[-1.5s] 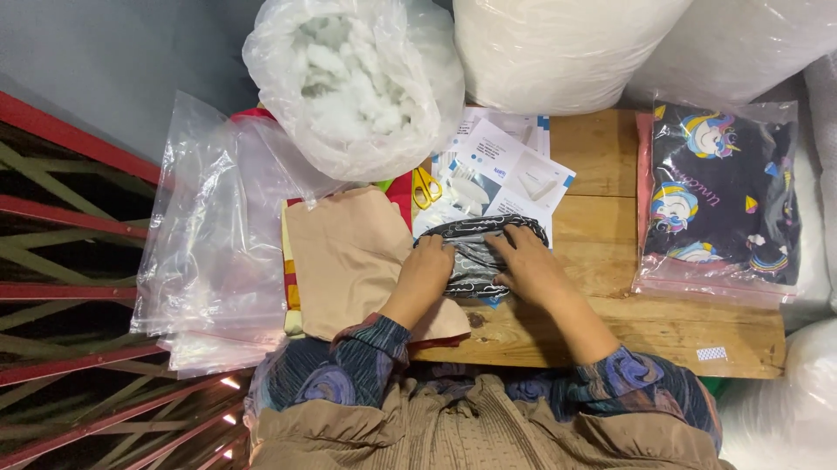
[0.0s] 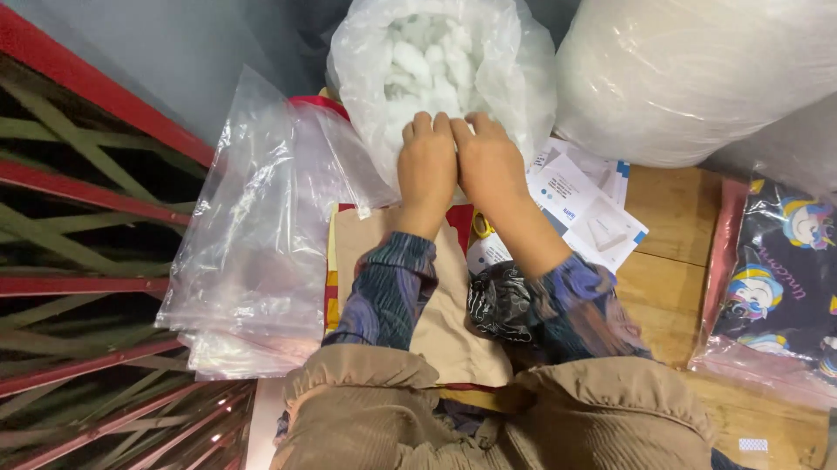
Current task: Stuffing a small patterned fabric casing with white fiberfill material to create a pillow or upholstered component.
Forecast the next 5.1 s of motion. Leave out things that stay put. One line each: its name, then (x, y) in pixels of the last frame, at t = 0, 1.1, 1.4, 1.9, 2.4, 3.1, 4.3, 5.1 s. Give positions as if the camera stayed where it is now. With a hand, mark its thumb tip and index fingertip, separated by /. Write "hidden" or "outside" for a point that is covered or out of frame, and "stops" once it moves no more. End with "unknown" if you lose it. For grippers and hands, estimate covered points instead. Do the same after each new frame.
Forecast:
black patterned fabric casing: (500, 302) (500, 302) (500, 302) (500, 302) (500, 302) (500, 302) (543, 303) (547, 304)
white fiberfill clump: hidden (551, 271) (568, 314) (586, 315) (589, 308) (580, 331) (547, 306) (556, 305)
left hand: (440, 133)/(443, 129) (524, 260)/(530, 256) (534, 302)/(543, 296) (549, 307)/(557, 301) (551, 321)/(568, 271) (560, 350)/(583, 271) (523, 313)/(526, 315) (542, 319)/(541, 294)
right hand: (459, 152)/(455, 125) (559, 266)/(552, 270) (589, 316)/(582, 312) (567, 348)/(585, 303) (603, 328)/(606, 299) (607, 336)/(598, 327) (554, 329)/(550, 317) (564, 319)/(558, 308)

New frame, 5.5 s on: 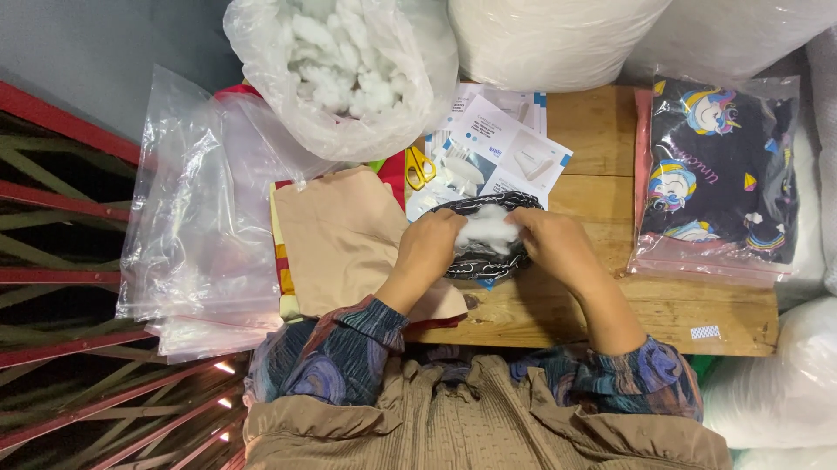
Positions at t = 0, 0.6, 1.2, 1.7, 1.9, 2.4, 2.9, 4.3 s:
white fiberfill clump: (488, 230) (489, 233) (483, 234) (476, 236) (472, 236) (485, 235) (471, 233) (471, 233)
left hand: (445, 239)/(461, 227) (492, 244)/(475, 208) (446, 231)/(454, 232) (452, 261)/(453, 221) (441, 245)/(447, 243) (459, 237)/(461, 223) (429, 170)/(428, 152) (430, 174)/(432, 165)
right hand: (527, 233)/(517, 228) (511, 233)/(506, 224) (525, 239)/(502, 237) (495, 258)/(481, 222) (500, 246)/(490, 234) (511, 245)/(501, 222) (462, 186)/(456, 164) (488, 159)/(474, 146)

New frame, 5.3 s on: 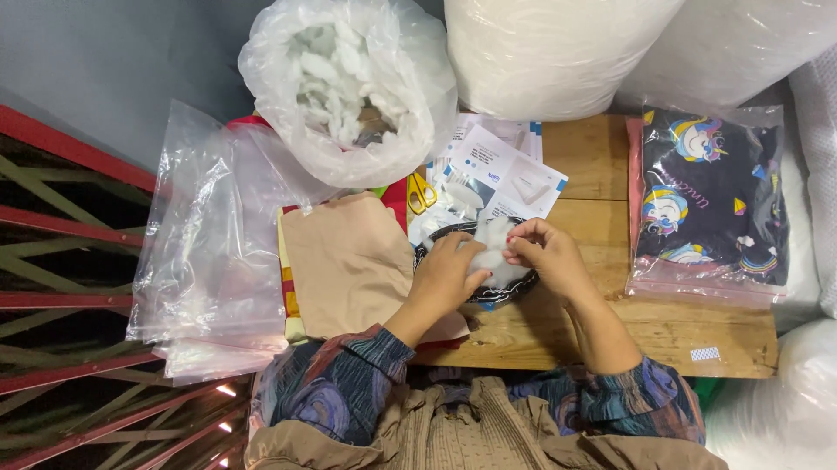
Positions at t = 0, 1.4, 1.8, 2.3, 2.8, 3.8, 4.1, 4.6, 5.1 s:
white fiberfill clump: (494, 251) (467, 259) (479, 258) (492, 250) (481, 256) (493, 253) (480, 253) (472, 256) (468, 261)
left hand: (486, 274)/(482, 247) (451, 248)/(461, 232) (475, 265)/(473, 220) (461, 278)/(467, 240) (432, 256)/(441, 241) (445, 269)/(458, 255) (475, 306)/(477, 305) (487, 304)/(486, 301) (445, 263)/(449, 257)
right hand: (512, 244)/(512, 237) (487, 268)/(486, 260) (497, 252)/(491, 251) (529, 219)/(521, 223) (526, 239)/(516, 235) (476, 309)/(479, 299) (506, 294)/(509, 289) (512, 277)/(509, 270) (488, 261)/(482, 254)

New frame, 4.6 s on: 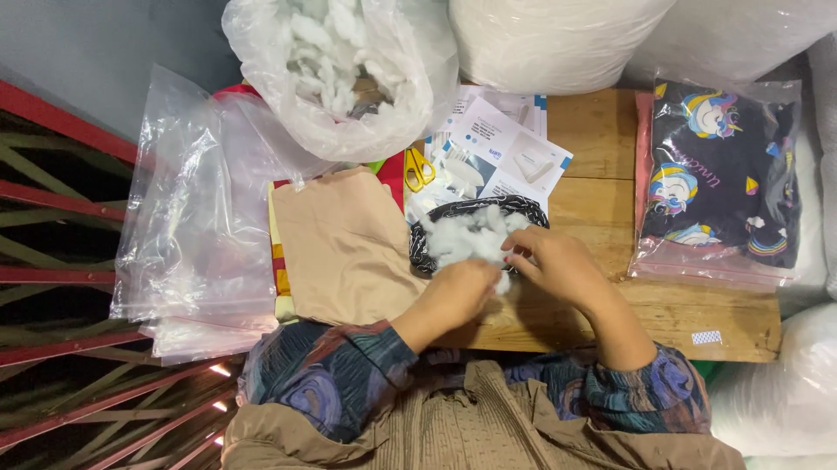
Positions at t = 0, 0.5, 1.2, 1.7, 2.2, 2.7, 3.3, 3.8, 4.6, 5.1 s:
left hand: (487, 286)/(487, 283) (446, 243)/(450, 237) (415, 240)/(422, 223) (448, 230)/(456, 217) (447, 255)/(448, 244) (463, 264)/(474, 244) (442, 242)/(468, 223) (459, 246)/(468, 228) (457, 257)/(461, 205) (431, 238)/(436, 224)
right hand: (514, 259)/(511, 251) (490, 242)/(484, 234) (467, 260)/(464, 246) (489, 249)/(484, 232) (513, 255)/(505, 230) (517, 248)/(499, 231) (520, 249)/(501, 227) (496, 258)/(486, 245) (492, 252)/(479, 216) (505, 233)/(500, 231)

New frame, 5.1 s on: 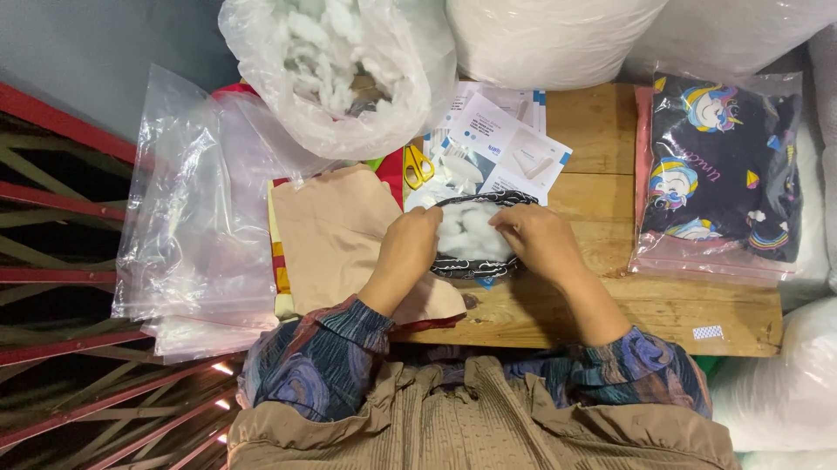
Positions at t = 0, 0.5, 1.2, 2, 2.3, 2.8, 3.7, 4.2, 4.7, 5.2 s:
white fiberfill clump: (471, 231) (476, 232) (485, 235) (477, 236) (486, 237) (476, 238) (479, 235) (486, 238) (475, 235) (473, 236)
left hand: (430, 236)/(435, 222) (430, 245)/(441, 221) (448, 250)/(447, 221) (450, 238)/(448, 242) (460, 246)/(464, 222) (438, 244)/(444, 242) (462, 247)/(465, 242) (464, 229)/(463, 228) (445, 237)/(445, 218) (441, 245)/(450, 239)
right hand: (503, 230)/(498, 228) (500, 225)/(501, 203) (525, 236)/(515, 212) (502, 246)/(491, 237) (520, 230)/(517, 218) (503, 242)/(497, 235) (491, 248)/(486, 234) (502, 239)/(501, 218) (516, 242)/(509, 229) (498, 245)/(493, 237)

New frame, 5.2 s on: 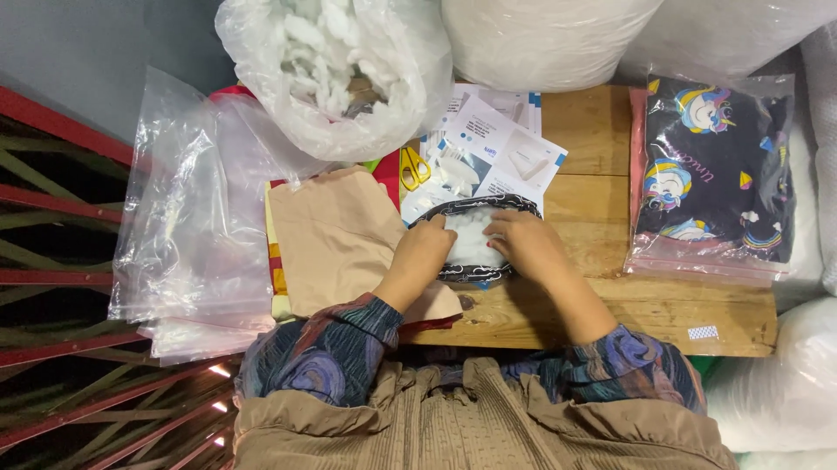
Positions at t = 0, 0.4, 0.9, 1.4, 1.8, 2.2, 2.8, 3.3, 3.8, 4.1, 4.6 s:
white fiberfill clump: (471, 236) (477, 241) (479, 238) (497, 233) (479, 239) (477, 238) (474, 247) stops
large white fiberfill clump: hidden hidden hidden hidden hidden hidden hidden (345, 35) (363, 17) (362, 29) outside
left hand: (439, 245)/(448, 239) (439, 242)/(446, 245) (459, 248)/(465, 232) (432, 244)/(437, 236) (459, 252)/(465, 242) (472, 256)/(472, 239) (420, 147)/(418, 131) (353, 85)/(325, 10) (356, 31)/(320, 4) (362, 52)/(349, 33) (331, 38)/(315, 3)
right hand: (495, 245)/(490, 237) (515, 238)/(509, 234) (506, 250)/(496, 237) (452, 270)/(437, 252) (503, 245)/(499, 231) (490, 240)/(489, 231) (456, 192)/(447, 179) (365, 80)/outside (378, 4)/outside (362, 48)/(393, 45) (376, 25)/(414, 16)

